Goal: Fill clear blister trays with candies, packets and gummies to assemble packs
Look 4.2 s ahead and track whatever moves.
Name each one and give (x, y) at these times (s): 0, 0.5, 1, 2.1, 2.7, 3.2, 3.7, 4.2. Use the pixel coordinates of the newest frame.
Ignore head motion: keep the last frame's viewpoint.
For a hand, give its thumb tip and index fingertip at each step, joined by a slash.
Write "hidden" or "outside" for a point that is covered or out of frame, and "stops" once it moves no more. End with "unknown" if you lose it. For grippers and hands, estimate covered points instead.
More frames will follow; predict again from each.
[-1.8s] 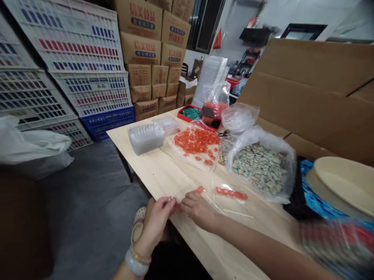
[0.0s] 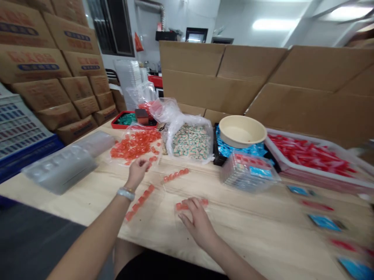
clear blister strip of red gummies: (192, 205) (213, 248) (334, 278) (313, 252) (314, 248) (327, 253) (316, 245) (289, 240)
small red gummy: hidden hidden hidden hidden (354, 278) (339, 268) (329, 277) hidden
left hand: (151, 162)/(151, 164) (189, 260)/(208, 248) (314, 274)/(310, 260) (277, 241)/(294, 243) (302, 246)/(301, 245) (324, 256)/(330, 261) (337, 275)/outside (284, 254)/(290, 239)
right hand: (181, 210)/(180, 199) outside/(215, 245) outside/(330, 261) outside outside/(354, 263) (344, 272)/(334, 270) (334, 277)/(326, 274) (293, 243)/(292, 245)

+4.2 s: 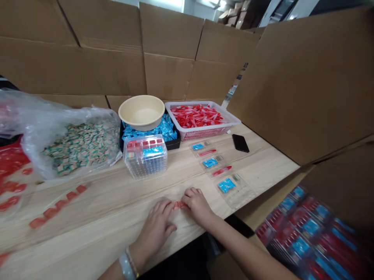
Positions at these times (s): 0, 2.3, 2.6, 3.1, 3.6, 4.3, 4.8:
clear blister strip of red gummies: (177, 206) hidden hidden hidden hidden (182, 214) (182, 214)
small red gummy: hidden hidden hidden hidden hidden (77, 213) (140, 206)
left hand: (173, 223)/(177, 205) outside outside outside unknown
right hand: (183, 204)/(183, 205) outside outside outside outside (64, 214)/(72, 211) (139, 200)/(142, 208)

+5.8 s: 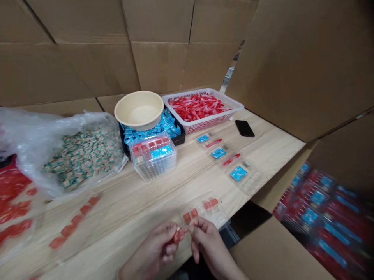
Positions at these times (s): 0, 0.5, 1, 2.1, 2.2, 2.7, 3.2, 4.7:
clear blister strip of red gummies: (200, 211) (200, 211) (192, 212) (204, 211) (206, 210) (223, 202) (256, 175) (236, 184)
clear blister tray with blue packet: (244, 176) (244, 176) (244, 176) (244, 176) (244, 176) (244, 176) (246, 172) (229, 182)
small red gummy: (178, 235) (198, 232) hidden hidden hidden hidden hidden hidden
left hand: (177, 228)/(178, 238) (194, 228)/(196, 234) (188, 226)/(189, 218) (191, 208)/(195, 203) (207, 231)/(205, 206) (226, 228)/(222, 202) (260, 179)/(256, 187) (234, 200)/(234, 189)
right hand: (190, 224)/(190, 230) (201, 232)/(197, 230) (198, 213)/(196, 210) (224, 230)/(211, 214) (229, 225)/(215, 210) (250, 201)/(241, 195) (265, 162)/(262, 162) (249, 170)/(246, 173)

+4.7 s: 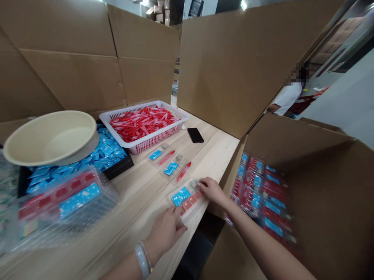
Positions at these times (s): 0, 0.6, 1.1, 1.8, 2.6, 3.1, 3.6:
clear blister strip of red gummies: (191, 201) (186, 202) (186, 201) (185, 202) (165, 203) (161, 202) hidden
clear blister tray with blue packet: (186, 198) (183, 198) (183, 198) (181, 199) (163, 202) (162, 201) hidden
left hand: (184, 229)/(185, 213) (179, 230)/(181, 211) (180, 228)/(181, 212) (177, 229)/(178, 213) (159, 227)/(164, 207) (154, 216)/(159, 212) unknown
right hand: (199, 183)/(198, 186) (196, 183)/(197, 183) (195, 183)/(194, 181) (196, 188)/(195, 186) (147, 144)/(149, 146) unknown

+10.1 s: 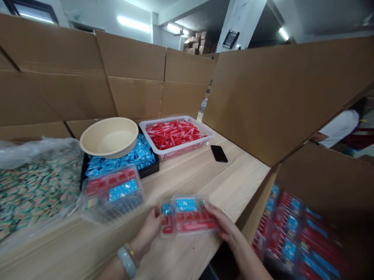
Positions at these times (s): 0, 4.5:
stack of filled clear blister trays: (112, 195) (329, 255)
left hand: (169, 215)/(167, 212) outside/(341, 207)
right hand: (206, 205)/(202, 204) outside/(339, 260)

